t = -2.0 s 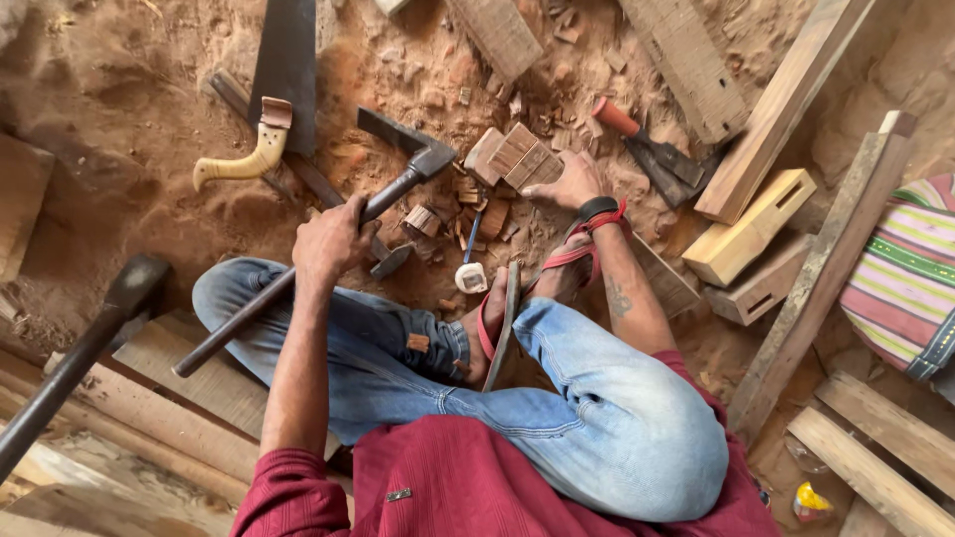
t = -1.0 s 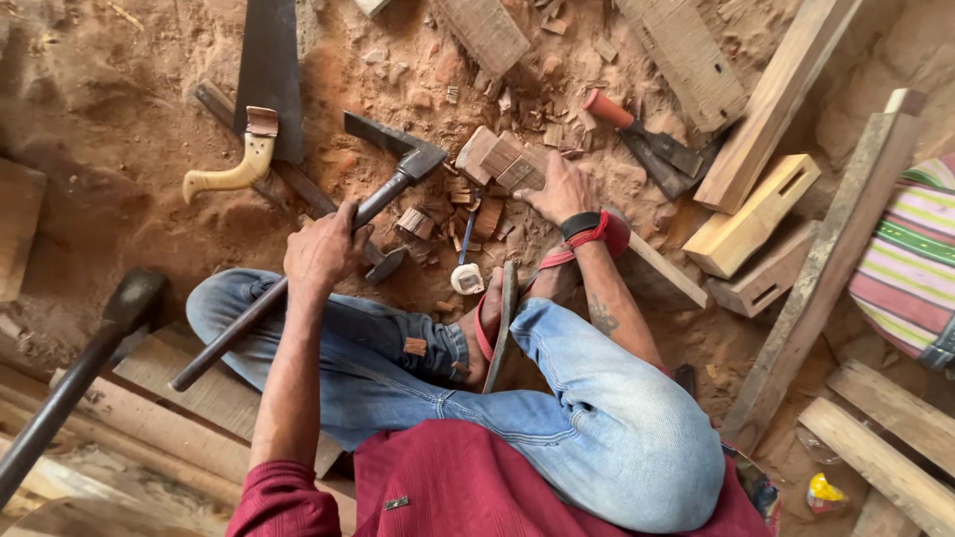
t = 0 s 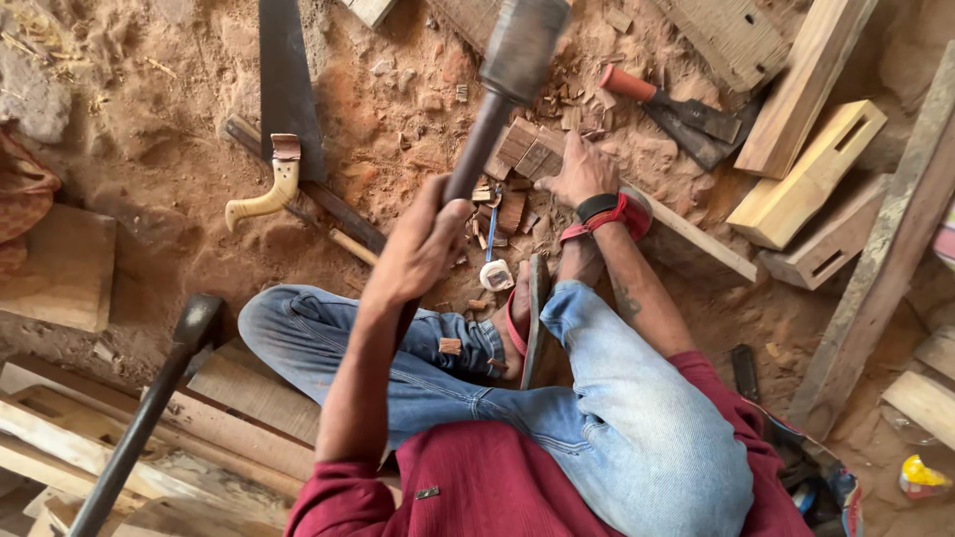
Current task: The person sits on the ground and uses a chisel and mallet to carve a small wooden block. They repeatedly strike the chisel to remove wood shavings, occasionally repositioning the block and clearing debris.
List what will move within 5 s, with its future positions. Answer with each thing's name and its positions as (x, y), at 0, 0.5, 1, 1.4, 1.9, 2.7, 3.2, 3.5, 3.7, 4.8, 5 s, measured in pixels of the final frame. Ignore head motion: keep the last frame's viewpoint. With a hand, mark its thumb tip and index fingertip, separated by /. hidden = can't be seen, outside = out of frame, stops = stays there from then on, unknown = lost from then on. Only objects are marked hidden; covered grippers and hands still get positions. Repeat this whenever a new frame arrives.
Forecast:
long-handled metal adze: (472, 161) (499, 142) (500, 130) (498, 155) (500, 170) (515, 134) (499, 153) (506, 162) (507, 140) stops
left hand: (457, 212)/(462, 203) (486, 188)/(485, 167) (491, 168)/(493, 157) (504, 178)/(494, 165) (497, 196)/(490, 191) (500, 183)/(492, 164) (489, 192)/(486, 184) (506, 186)/(496, 179) (497, 181)/(496, 171) (505, 183)/(502, 170) (495, 193)/(494, 176)
right hand: (541, 184)/(572, 146) (538, 182)/(572, 121) (533, 184)/(567, 136) (534, 178)/(567, 135) (535, 186)/(566, 121) (538, 184)/(570, 140) stops

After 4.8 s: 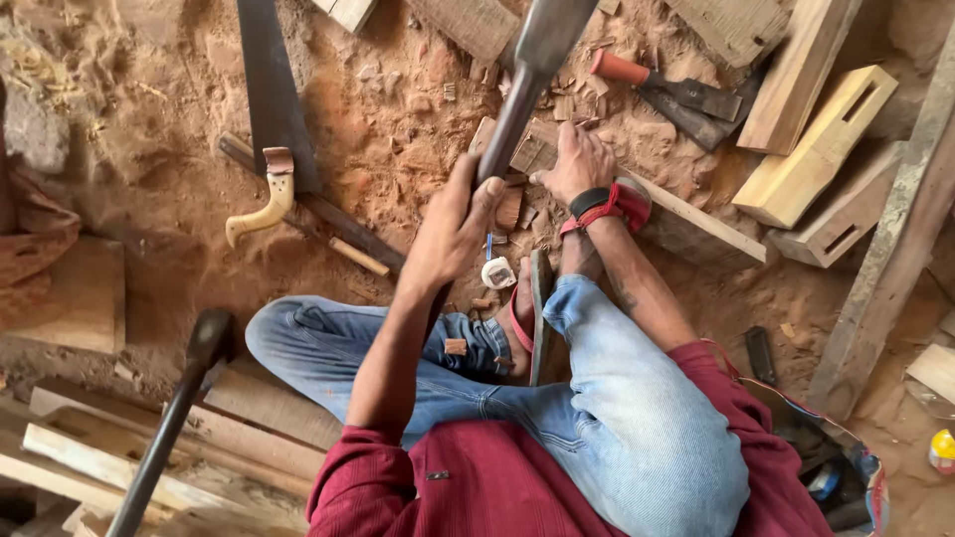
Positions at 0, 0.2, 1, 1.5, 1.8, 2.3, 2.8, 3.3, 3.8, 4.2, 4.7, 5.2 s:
long-handled metal adze: (501, 146) (500, 143) (503, 153) (494, 159) (501, 109) (510, 126) (509, 117) (496, 126) (493, 132) (504, 152) (516, 139) (503, 125)
left hand: (496, 181)/(494, 168) (488, 193)/(487, 174) (505, 184)/(495, 168) (499, 180)/(482, 151) (488, 165)/(484, 134) (496, 176)/(494, 143) (495, 171)/(490, 143) (489, 166)/(490, 154) (487, 168)/(487, 164) (500, 182)/(493, 163) (501, 193)/(495, 166) (486, 185)/(484, 150)
right hand: (534, 176)/(563, 133) (537, 178)/(565, 135) (534, 173)/(563, 128) (531, 176)/(564, 115) (532, 176)/(560, 128) (533, 176)/(559, 132) (533, 177)/(560, 135) (530, 174)/(556, 128) (533, 177)/(565, 110) (533, 173)/(563, 112) (533, 177)/(559, 133) (532, 178)/(558, 133)

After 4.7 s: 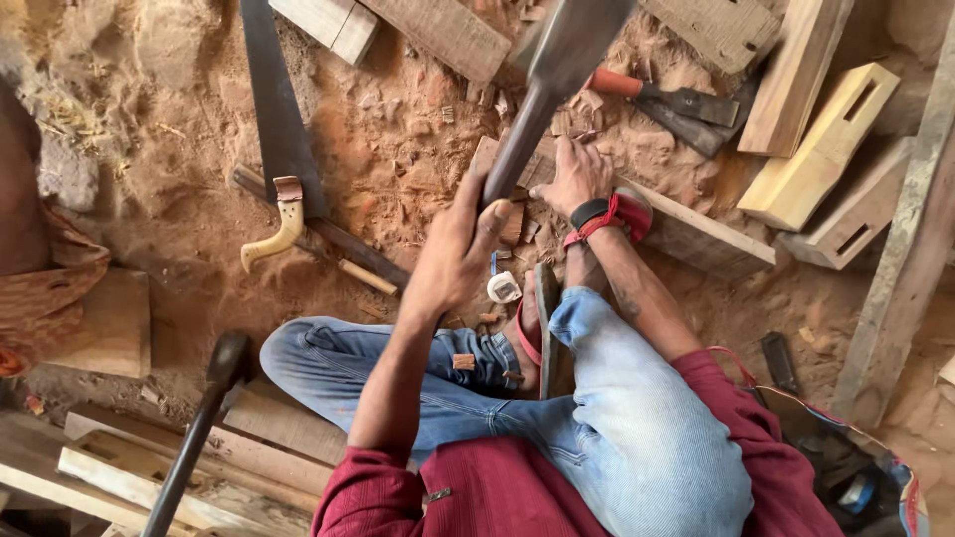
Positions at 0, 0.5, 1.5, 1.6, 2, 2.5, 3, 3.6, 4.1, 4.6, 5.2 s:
long-handled metal adze: (512, 157) (497, 145) (470, 157) (471, 143) (493, 176) (497, 176) (495, 157) (499, 161) (494, 151) (493, 156) (435, 190)
left hand: (499, 210)/(494, 184) (483, 204)/(480, 169) (473, 191)/(474, 194) (468, 182)/(469, 166) (490, 200)/(481, 184) (495, 211)/(486, 202) (488, 195)/(488, 187) (488, 204)/(486, 207) (485, 193)/(484, 174) (483, 201)/(484, 185) (435, 238)/(422, 217)
right hand: (538, 190)/(561, 146) (537, 192)/(560, 146) (540, 189)/(559, 147) (541, 189)/(559, 146) (530, 184)/(555, 135) (534, 189)/(559, 148) (535, 192)/(561, 146) (535, 192)/(558, 148) (537, 190)/(560, 146) (534, 191)/(559, 144) (529, 183)/(553, 122)

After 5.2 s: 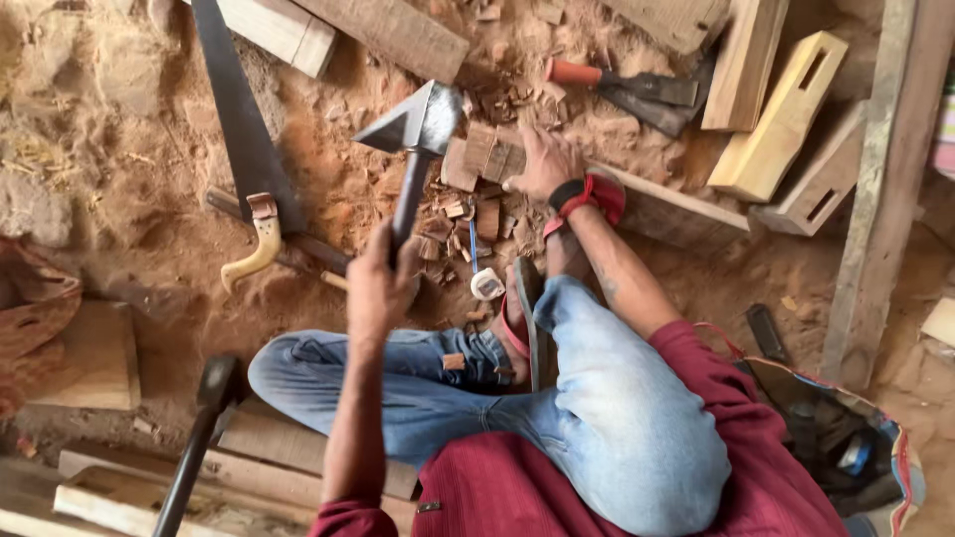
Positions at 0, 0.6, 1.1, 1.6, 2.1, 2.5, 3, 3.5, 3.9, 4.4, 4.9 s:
long-handled metal adze: (409, 194) (378, 254) (379, 251) (385, 260) stops
wooden plank with saw-notched end: (612, 186) (605, 186) (593, 179) (604, 159) (608, 152) (612, 140) (875, 27) (754, 163) (708, 168) (673, 161) (634, 180)
small wooden block: (460, 166) (460, 166) (460, 166) (460, 166) (460, 166) (460, 166) (460, 166) (471, 154) (476, 156) (465, 156) (465, 156)
left hand: (414, 241)/(399, 223) (375, 282)/(363, 262) (377, 283)/(360, 267) (401, 263)/(383, 261) (409, 253)/(390, 249) (402, 247)/(390, 243) (410, 245)/(383, 227) (494, 174)/(453, 132) (488, 178)/(452, 141) (513, 167)/(503, 95) (490, 139)/(506, 126)
right hand: (505, 180)/(523, 118) (474, 122)/(490, 119) (505, 149)/(522, 116) (631, 200)/(644, 136) (626, 200)/(639, 127) (630, 170)/(633, 111) (792, 55)/(842, 7) (751, 160)/(746, 150) (712, 177)/(709, 151) (686, 155)/(663, 153) (645, 184)/(626, 189)

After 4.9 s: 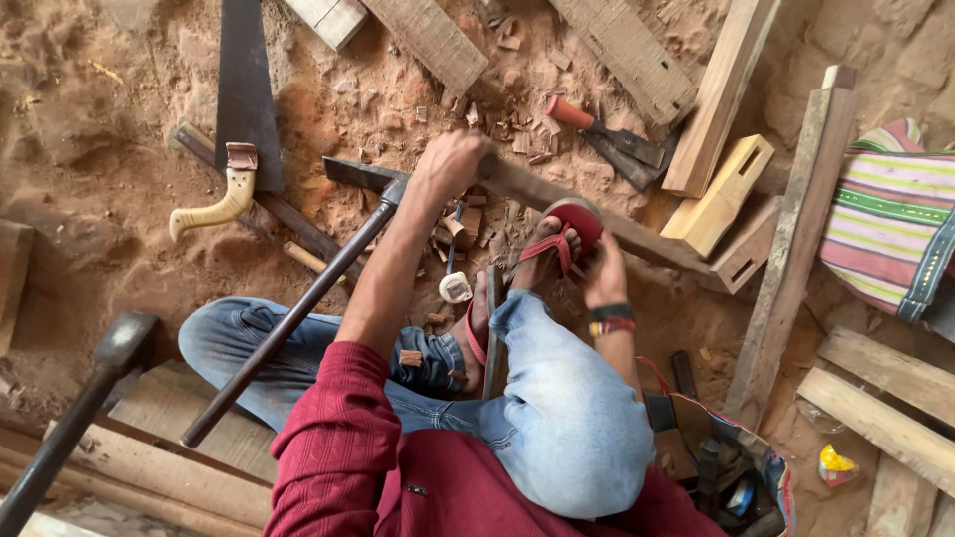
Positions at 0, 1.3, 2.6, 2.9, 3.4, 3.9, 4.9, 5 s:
wooden plank with saw-notched end: (600, 221) (568, 217) (566, 208) (567, 210) (570, 211) stops
left hand: (479, 156)/(496, 148) (457, 168)/(488, 157) (395, 185)/(368, 183) (391, 183)/(369, 205) (396, 186)/(375, 201) (398, 187)/(378, 201) (404, 190)/(395, 219) (408, 196)/(391, 232)
right hand: (605, 229)/(586, 232) (613, 254)/(618, 225) (613, 231)/(619, 210) (613, 234)/(620, 208) (607, 238)/(615, 218) (617, 245)/(622, 213) (620, 180)/(626, 153) (610, 135)/(624, 102)

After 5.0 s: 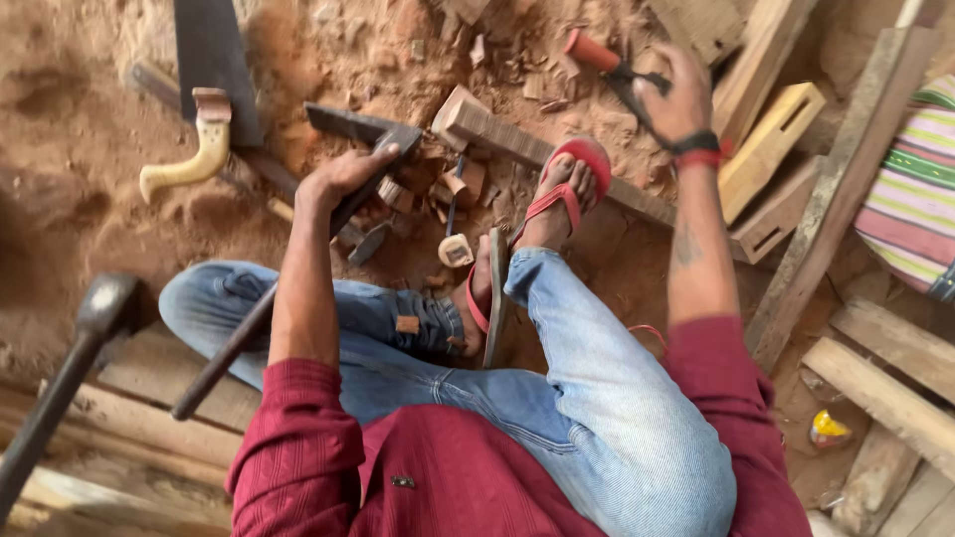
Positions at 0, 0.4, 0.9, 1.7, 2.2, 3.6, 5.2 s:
long-handled metal adze: (346, 206) (329, 204) (324, 6) (297, 192) (315, 165) (320, 123) (364, 160)
chisel with orange handle: (627, 72) (623, 83) (590, 41) (516, 74) (507, 86) (463, 111) hidden
left hand: (405, 145)/(387, 183) (403, 175)/(392, 148) outside (353, 140)/(324, 146) (403, 128)/(393, 142) (416, 183)/(386, 120) (363, 184)/(361, 146)
right hand: (636, 75)/(656, 36) (586, 77)/(588, 54) outside (520, 11)/(533, 34) (496, 52)/(493, 60) (424, 105)/(441, 100) (414, 112)/(414, 88)

